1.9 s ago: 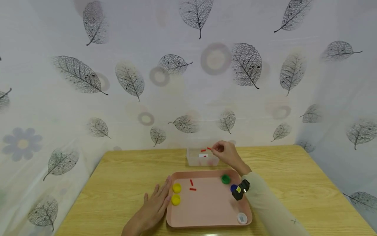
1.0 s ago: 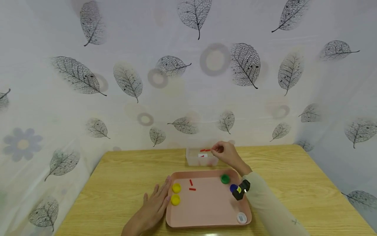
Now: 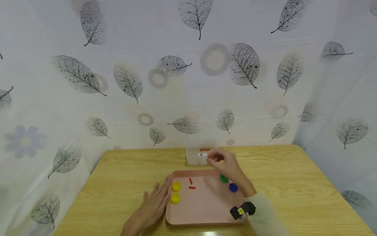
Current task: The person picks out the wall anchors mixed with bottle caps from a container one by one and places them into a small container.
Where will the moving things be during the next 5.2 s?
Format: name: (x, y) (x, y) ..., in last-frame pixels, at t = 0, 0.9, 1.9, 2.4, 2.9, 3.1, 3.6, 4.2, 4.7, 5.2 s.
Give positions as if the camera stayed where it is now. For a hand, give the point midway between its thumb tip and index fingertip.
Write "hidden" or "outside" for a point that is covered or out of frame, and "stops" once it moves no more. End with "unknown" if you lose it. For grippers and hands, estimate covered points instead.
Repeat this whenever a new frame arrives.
red wall anchor: (192, 187) (192, 187) (192, 187) (192, 187) (191, 188) (191, 188) (191, 186) (192, 183) (199, 175) (209, 165)
right hand: (207, 159) (198, 175) (193, 183) (193, 188) (193, 190) (193, 190) (194, 188) (194, 186) (202, 178) (211, 168)

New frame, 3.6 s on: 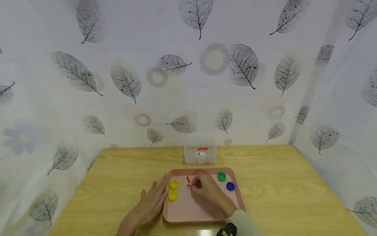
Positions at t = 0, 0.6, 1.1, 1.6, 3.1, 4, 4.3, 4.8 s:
red wall anchor: (190, 186) (191, 183) (198, 175) (208, 164) (207, 149) (204, 146) (202, 150) (202, 150)
right hand: (192, 188) (193, 185) (200, 178) (210, 167) (209, 151) (207, 148) (207, 149) (207, 152)

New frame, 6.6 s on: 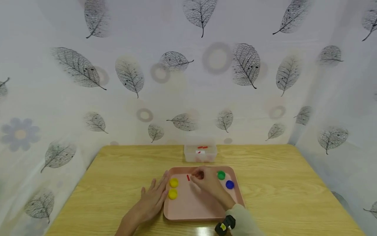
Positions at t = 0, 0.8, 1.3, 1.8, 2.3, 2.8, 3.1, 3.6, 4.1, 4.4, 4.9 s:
red wall anchor: (188, 178) (188, 177) (187, 180) (187, 178) (189, 176) (194, 168) (198, 161) (201, 151) (203, 145) stops
right hand: (190, 177) (189, 180) (190, 182) (189, 180) (191, 179) (197, 170) (201, 164) (204, 153) (205, 147) stops

